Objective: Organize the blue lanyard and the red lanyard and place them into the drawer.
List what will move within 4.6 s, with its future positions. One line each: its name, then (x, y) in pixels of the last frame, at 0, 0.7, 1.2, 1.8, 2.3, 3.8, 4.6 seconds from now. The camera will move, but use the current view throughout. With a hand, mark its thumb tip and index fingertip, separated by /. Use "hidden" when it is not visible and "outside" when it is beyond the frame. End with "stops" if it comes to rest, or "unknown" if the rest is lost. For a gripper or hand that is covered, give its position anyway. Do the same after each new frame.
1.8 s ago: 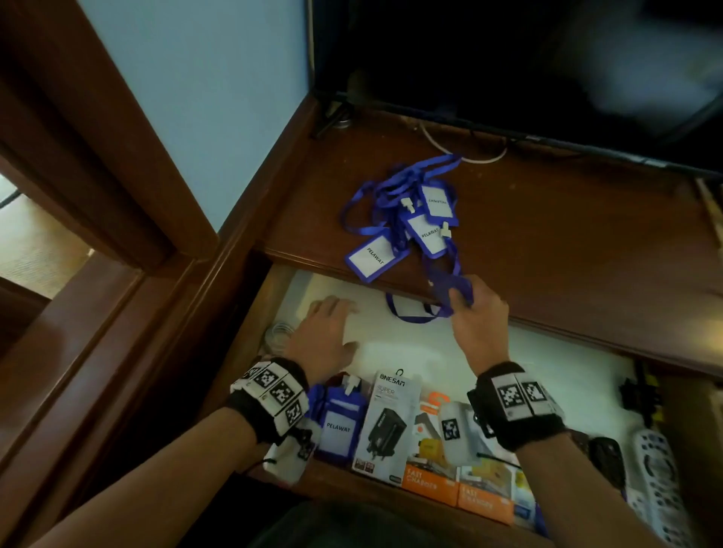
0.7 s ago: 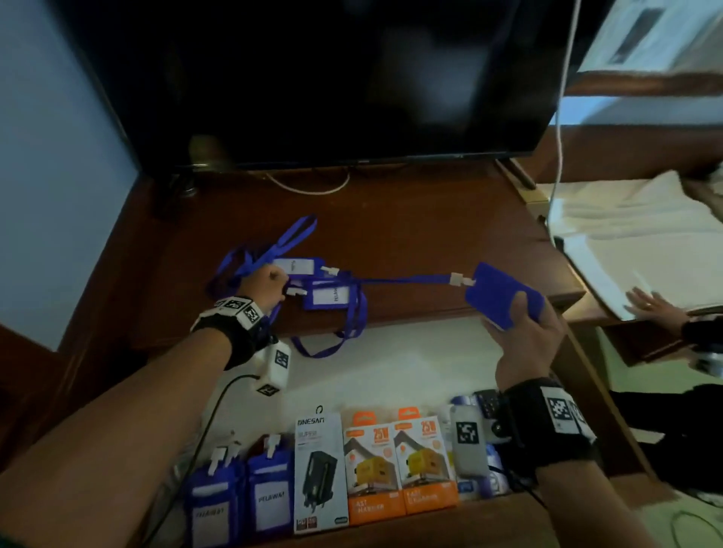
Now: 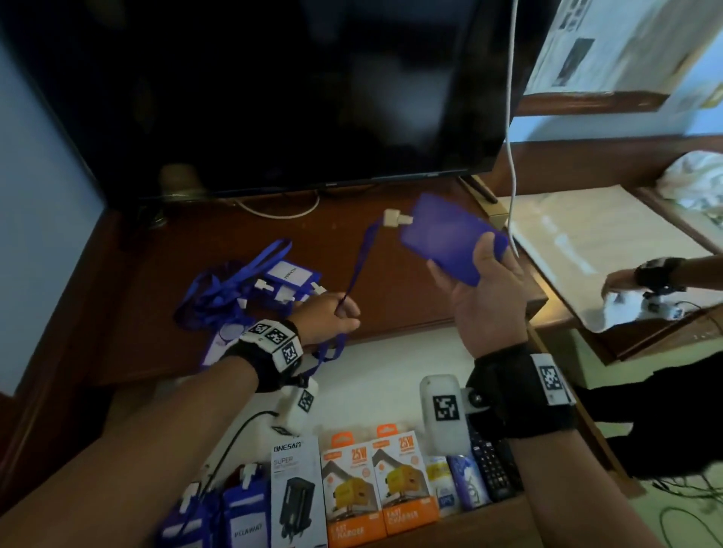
blue lanyard with badge holder: (452, 237) (425, 309) (316, 353) (329, 379) (316, 373) (332, 367) (345, 410)
left hand: (359, 320)/(355, 313) (329, 306)/(336, 298) (319, 337)/(331, 332) (336, 376)/(336, 337) (307, 350)/(298, 330) (315, 364)/(314, 369) (333, 399)/(317, 409)
right hand: (484, 235)/(473, 223) (423, 318)/(424, 297) (341, 374)/(313, 348) (332, 354)/(333, 327) (321, 361)/(323, 372) (345, 362)/(350, 370) (341, 377)/(348, 384)

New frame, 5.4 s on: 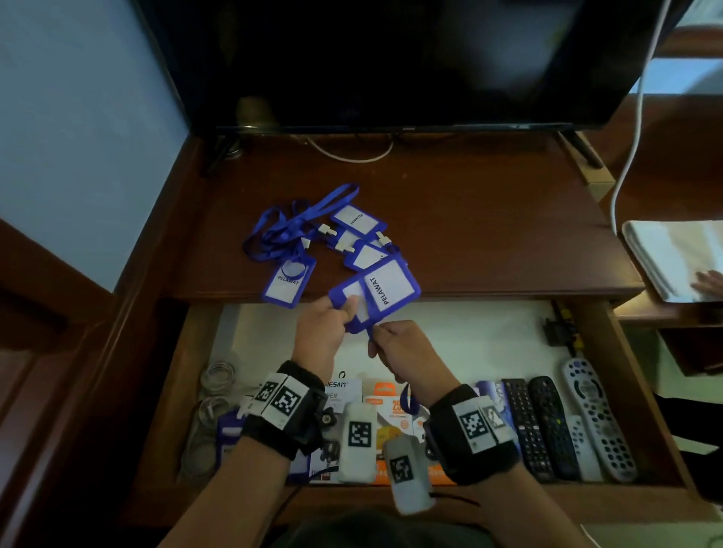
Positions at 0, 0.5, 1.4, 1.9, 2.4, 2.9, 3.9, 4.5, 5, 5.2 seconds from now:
blue lanyard with badge holder: (376, 293) (378, 362) (340, 313) (257, 337) (260, 442) (272, 453) (262, 420) stops
blue lanyard with badge holder: (368, 256) (368, 256) (368, 256) (368, 256) (368, 256) (367, 268) (431, 249) (463, 226) (402, 253) (379, 268)
left hand: (353, 299)/(357, 299) (369, 347)/(367, 348) (322, 321)/(339, 311) (253, 343)/(258, 344) (270, 418)/(253, 415) (283, 426)/(271, 416) (312, 221)/(313, 222) (388, 215)/(395, 201) (398, 212)/(404, 222) (376, 225)/(378, 214)
right hand: (372, 325)/(372, 353) (389, 319)/(391, 337) (341, 313)/(350, 327) (321, 341)/(309, 351) (355, 278)/(365, 243) (367, 287)/(367, 262) (431, 250)/(417, 246) (444, 214)/(455, 203) (388, 237)/(416, 201) (386, 243)/(389, 215)

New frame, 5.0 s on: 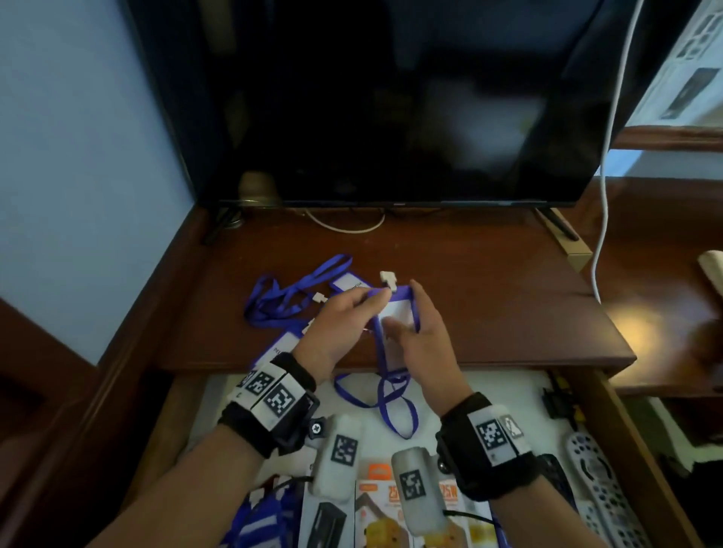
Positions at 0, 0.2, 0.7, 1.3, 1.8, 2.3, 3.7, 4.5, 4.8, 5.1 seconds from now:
blue lanyard with badge holder: (396, 328) (374, 343) (360, 352) (363, 323) (349, 316) (341, 272) (361, 301) (338, 305) (341, 366) (334, 418)
left hand: (392, 290)/(398, 299) (371, 301)/(372, 290) (371, 301)/(377, 290) (355, 300)/(351, 286) (337, 316)/(338, 304) (329, 287)/(329, 281) (340, 305)/(347, 292) (335, 309)/(323, 317) (324, 354)/(322, 352) (316, 393)/(319, 390)
right hand: (383, 311)/(408, 276) (381, 317)/(383, 289) (366, 306)/(366, 294) (363, 310)/(356, 313) (347, 303)/(344, 310) (347, 310)/(344, 312) (364, 309)/(364, 302) (337, 333)/(338, 352) (341, 331)/(343, 352) (347, 351)/(355, 371)

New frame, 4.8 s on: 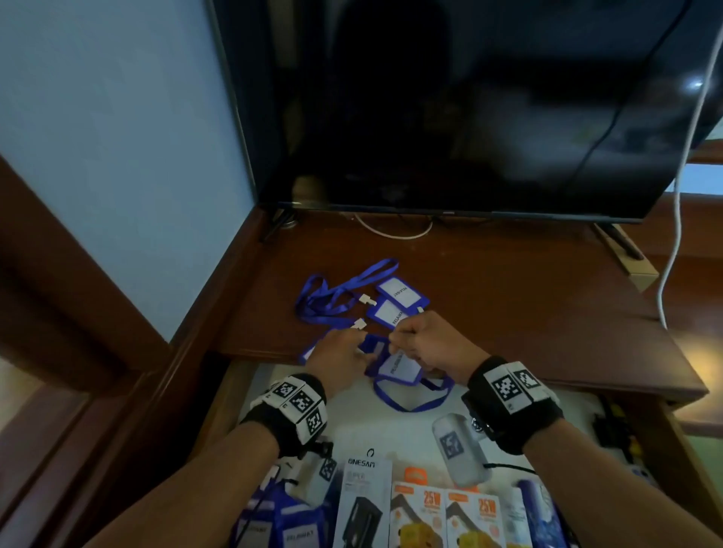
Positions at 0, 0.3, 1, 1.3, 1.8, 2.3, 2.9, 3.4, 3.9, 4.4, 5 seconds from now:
blue lanyard with badge holder: (396, 364) (383, 415) (324, 374) (274, 445) (202, 526) (208, 541) outside (253, 541) stops
blue lanyard with badge holder: (320, 348) (320, 348) (320, 348) (320, 348) (320, 348) (360, 363) (374, 374) (386, 398) (418, 377) (492, 394) (431, 413)
left hand: (371, 353)/(369, 351) (362, 390)/(365, 387) (334, 379)/(341, 365) (285, 436)/(290, 431) (249, 483)/(240, 488) (250, 494)/(248, 489) (275, 514)/(293, 467) (308, 493)/(313, 480) (376, 424)/(370, 411) (298, 372)/(297, 372) (412, 421)/(408, 437)
right hand: (392, 332)/(392, 353) (396, 352)/(403, 372) (352, 384)/(347, 389) (348, 391)/(346, 400) (323, 395)/(329, 339) (365, 390)/(359, 355) (381, 400)/(368, 369) (388, 399)/(386, 397) (425, 365)/(421, 354) (504, 390)/(518, 368) (440, 407)/(431, 409)

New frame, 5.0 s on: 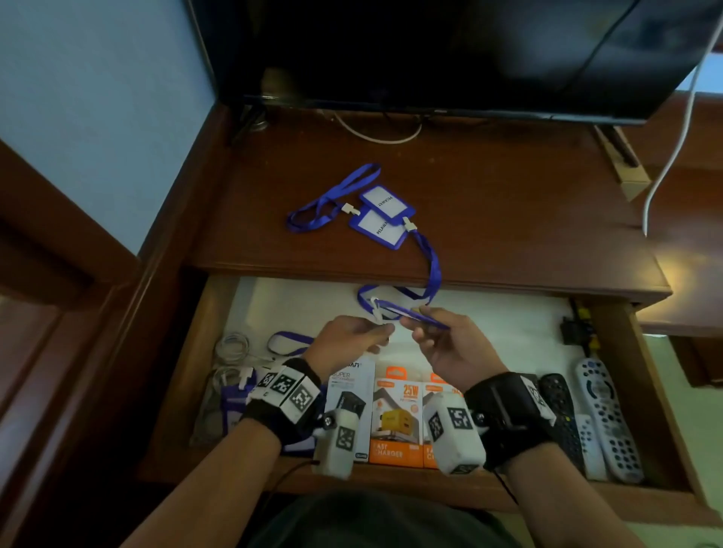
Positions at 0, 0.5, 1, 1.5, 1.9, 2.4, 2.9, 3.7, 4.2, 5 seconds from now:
blue lanyard with badge holder: (413, 316) (402, 316) (379, 340) (359, 380) (366, 346) (372, 327) (380, 326) (380, 311) (385, 310) (383, 371)
left hand: (395, 324)/(390, 338) (375, 301)/(364, 296) (363, 308)/(358, 283) (387, 348)/(392, 315) (366, 307)/(365, 292) (349, 293)/(343, 289) (363, 329)/(364, 321) (352, 314)/(356, 323) (363, 314)/(360, 323) (355, 357)/(354, 366)
right hand: (423, 310)/(414, 312) (420, 301)/(404, 317) (406, 318)/(401, 343) (394, 289)/(371, 307) (361, 317)/(356, 320) (377, 320)/(381, 330) (385, 310)/(390, 315) (392, 309)/(394, 326) (383, 327)/(381, 345) (381, 337)/(407, 350)

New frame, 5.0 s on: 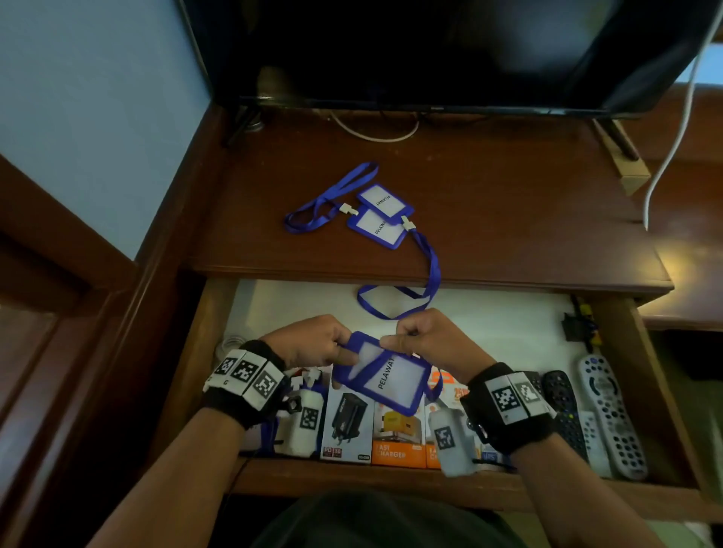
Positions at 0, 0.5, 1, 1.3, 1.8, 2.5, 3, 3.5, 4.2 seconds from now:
blue lanyard with badge holder: (383, 373) (394, 369) (377, 285) (353, 273) (394, 369) (413, 366) (398, 301) (356, 305) (273, 385)
left hand: (355, 359)/(354, 368) (368, 357)/(372, 363) (350, 298)/(363, 307) (332, 290)/(341, 300) (373, 360)/(365, 371) (378, 354)/(388, 358) (373, 308)/(385, 303) (327, 324)/(343, 317) (249, 380)/(239, 389)
right hand: (381, 339)/(407, 351) (382, 323)/(396, 341) (389, 324)/(390, 340) (366, 313)/(373, 345) (380, 332)/(391, 356) (399, 338)/(403, 355) (389, 321)/(397, 323) (352, 340)/(355, 352) (368, 268)/(380, 238)

